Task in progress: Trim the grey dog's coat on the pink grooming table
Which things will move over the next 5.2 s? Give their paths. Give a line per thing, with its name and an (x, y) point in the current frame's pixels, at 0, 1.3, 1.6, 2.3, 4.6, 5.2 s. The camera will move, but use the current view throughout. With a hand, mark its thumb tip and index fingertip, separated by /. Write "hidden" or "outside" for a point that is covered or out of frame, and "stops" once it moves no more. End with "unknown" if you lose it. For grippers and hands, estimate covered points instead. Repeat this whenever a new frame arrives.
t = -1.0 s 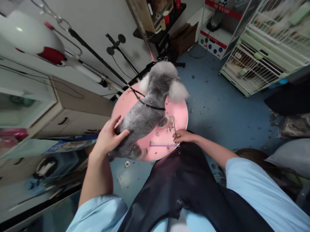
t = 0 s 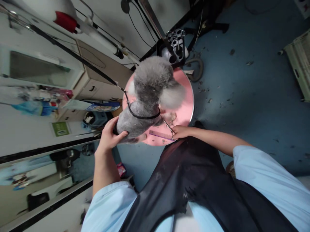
grey dog: (145, 102) (151, 107) hidden hidden (122, 106) (122, 105)
grooming scissors: (169, 128) (166, 133) (173, 130) (170, 133) (156, 128) (161, 128)
left hand: (129, 131)/(122, 117) (151, 123)/(150, 118) unknown
right hand: (175, 139)/(174, 138) (172, 137)/(173, 135) (175, 140)/(176, 136) (168, 134)/(166, 135) (159, 132)/(161, 129) (162, 131)/(164, 128)

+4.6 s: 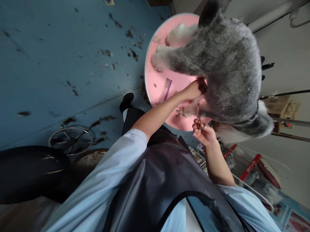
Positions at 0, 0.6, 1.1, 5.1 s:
grooming scissors: (199, 117) (193, 119) (190, 115) (168, 118)
right hand: (200, 124)/(197, 121) (193, 122)/(190, 120) (188, 120)/(187, 119) (163, 120)/(167, 121)

